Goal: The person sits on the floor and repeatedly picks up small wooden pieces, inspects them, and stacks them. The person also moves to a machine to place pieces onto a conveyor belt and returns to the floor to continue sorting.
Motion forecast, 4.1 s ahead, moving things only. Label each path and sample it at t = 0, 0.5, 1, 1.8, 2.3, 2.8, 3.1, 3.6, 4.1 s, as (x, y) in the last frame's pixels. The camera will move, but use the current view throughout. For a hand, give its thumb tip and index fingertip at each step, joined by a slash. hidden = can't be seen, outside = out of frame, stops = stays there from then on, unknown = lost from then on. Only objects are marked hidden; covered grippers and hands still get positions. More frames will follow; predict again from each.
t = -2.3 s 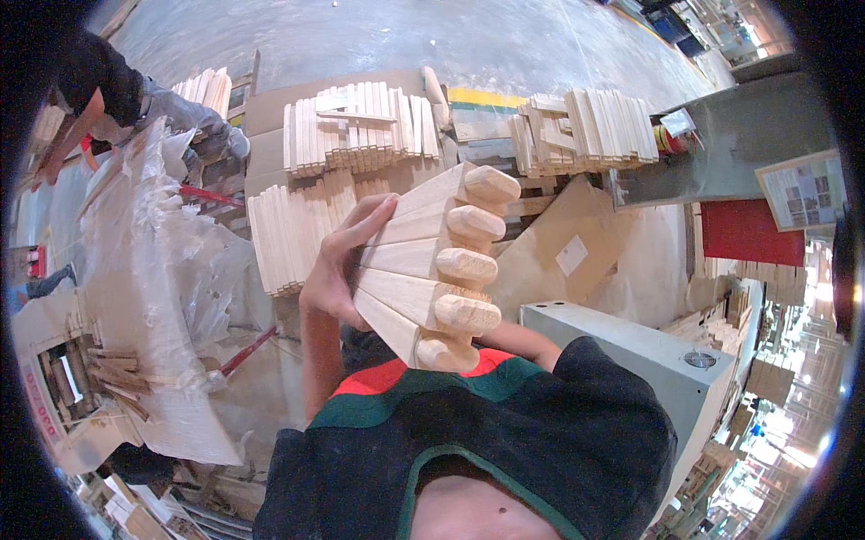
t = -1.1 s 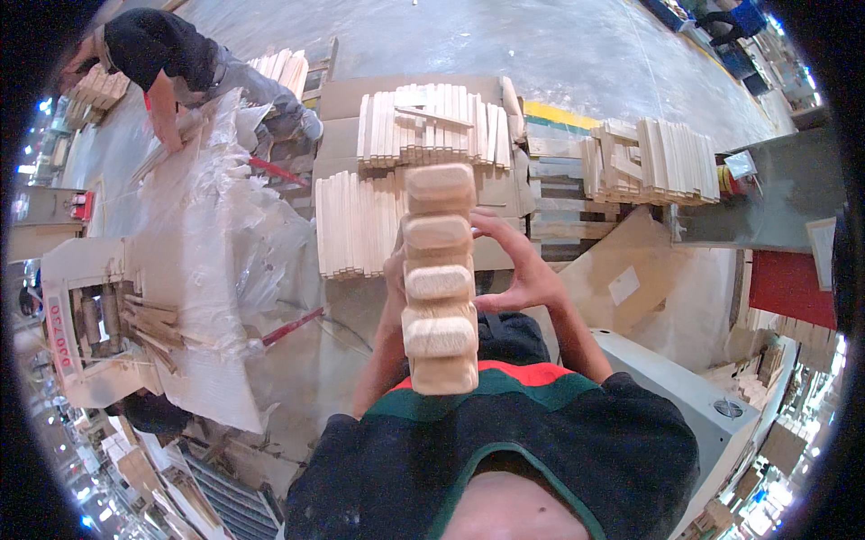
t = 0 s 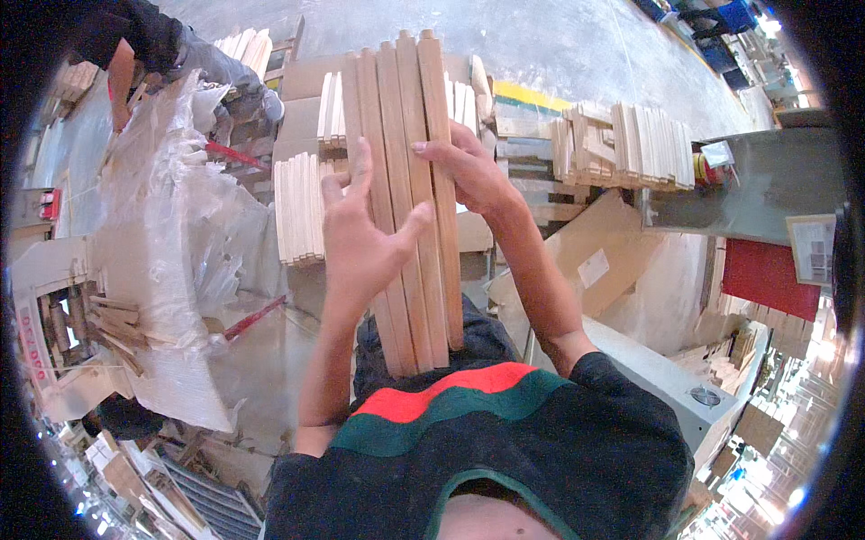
bundle of five pale wooden slats: (406, 202) (395, 228) (389, 189) (456, 270) (399, 192) (358, 225) (367, 227) (389, 264) (348, 226)
left hand: (421, 217)/(354, 141) (383, 216)/(376, 185) (405, 240)/(398, 194) (428, 297)/(424, 242) (418, 225)/(381, 176) (326, 159)/(350, 143) (341, 162)/(370, 146) (369, 194)/(393, 193) (245, 204)/(295, 164)
right hand: (417, 146)/(402, 129) (397, 161)/(385, 150) (425, 234)/(415, 150) (460, 304)/(446, 241) (426, 196)/(429, 132) (431, 248)/(363, 317) (421, 268)/(375, 338) (411, 295)/(360, 309) (350, 262)/(327, 213)

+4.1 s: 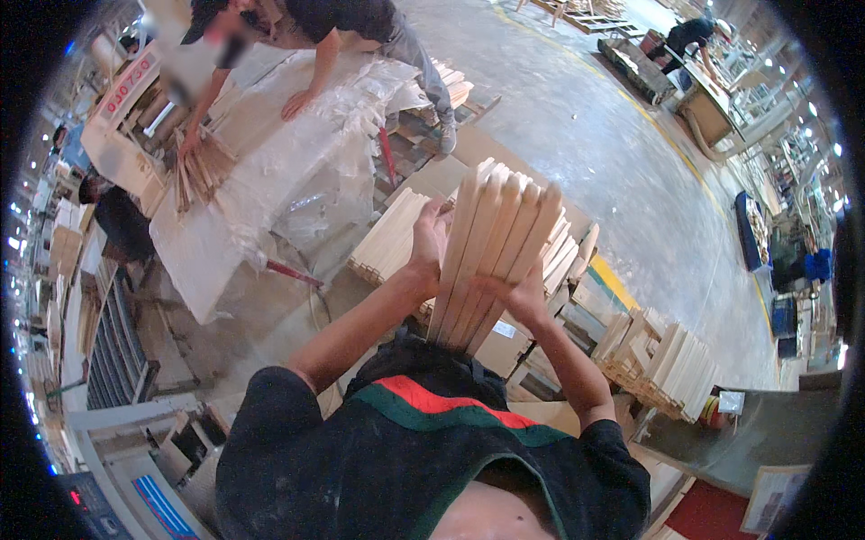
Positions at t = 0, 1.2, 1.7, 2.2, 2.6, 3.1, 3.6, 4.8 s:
bundle of five pale wooden slats: (487, 263) (513, 194) (498, 280) (496, 274) (497, 234) (493, 249) (490, 251) (485, 281)
left hand: (440, 193)/(478, 201) (500, 230)/(490, 189) (491, 280)/(516, 244) (495, 285)/(515, 250) (489, 252)/(486, 222) (476, 210)/(484, 214) (490, 227)/(479, 214) (437, 305)/(441, 253)
right hand: (474, 283)/(484, 245) (494, 241)/(509, 211) (486, 294)/(513, 249) (483, 293)/(503, 247) (491, 257)/(512, 226) (502, 241)/(509, 229) (492, 250)/(500, 235) (470, 312)/(492, 264)

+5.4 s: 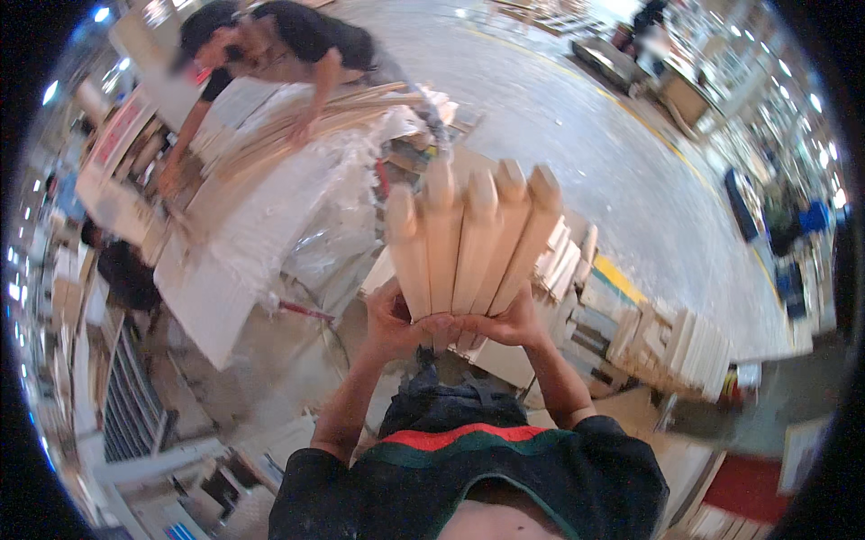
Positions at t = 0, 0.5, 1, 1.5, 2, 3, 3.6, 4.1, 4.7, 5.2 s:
bundle of five pale wooden slats: (459, 270) (330, 453) outside outside outside outside outside outside hidden hidden
left hand: (443, 318)/(433, 280) (330, 417)/(324, 407) (333, 505)/(328, 505) (309, 521)/(311, 517) (311, 511)/(316, 509) (293, 530)/(295, 523) (303, 523)/(304, 520) (328, 494)/(332, 487) (445, 343)/(437, 348) (456, 347)/(444, 349)
right hand: (456, 324)/(458, 282) (342, 418)/(330, 403) (343, 506)/(324, 493) (311, 521)/(311, 513) (309, 510)/(314, 504) (291, 520)/(296, 513) (289, 516)/(294, 509) (356, 431)/(364, 430) (478, 368)/(482, 368) (475, 352)/(481, 356)

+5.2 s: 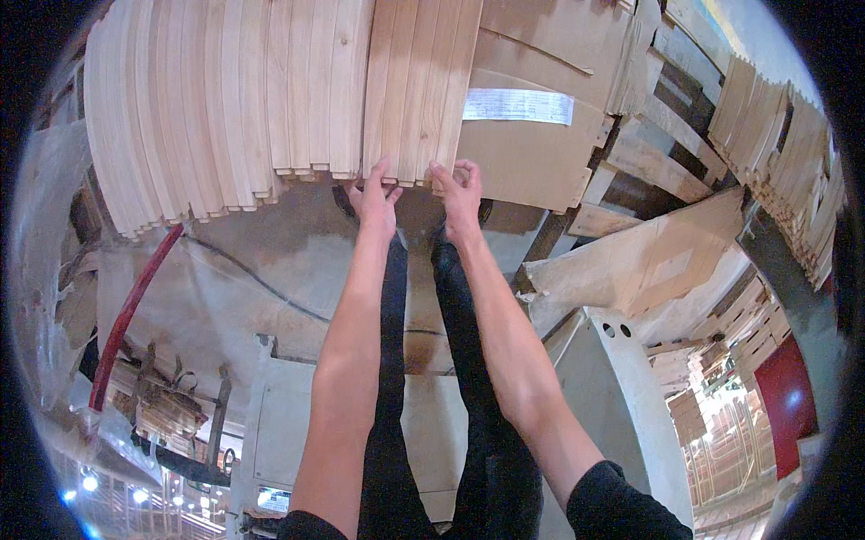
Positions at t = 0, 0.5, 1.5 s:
bundle of five pale wooden slats: (423, 86) (442, 88) (449, 66)
left hand: (385, 162)/(365, 166) (413, 164)/(399, 157) (416, 175)/(385, 153)
right hand: (434, 165)/(454, 161) (450, 163)/(460, 153) (458, 166)/(485, 163)

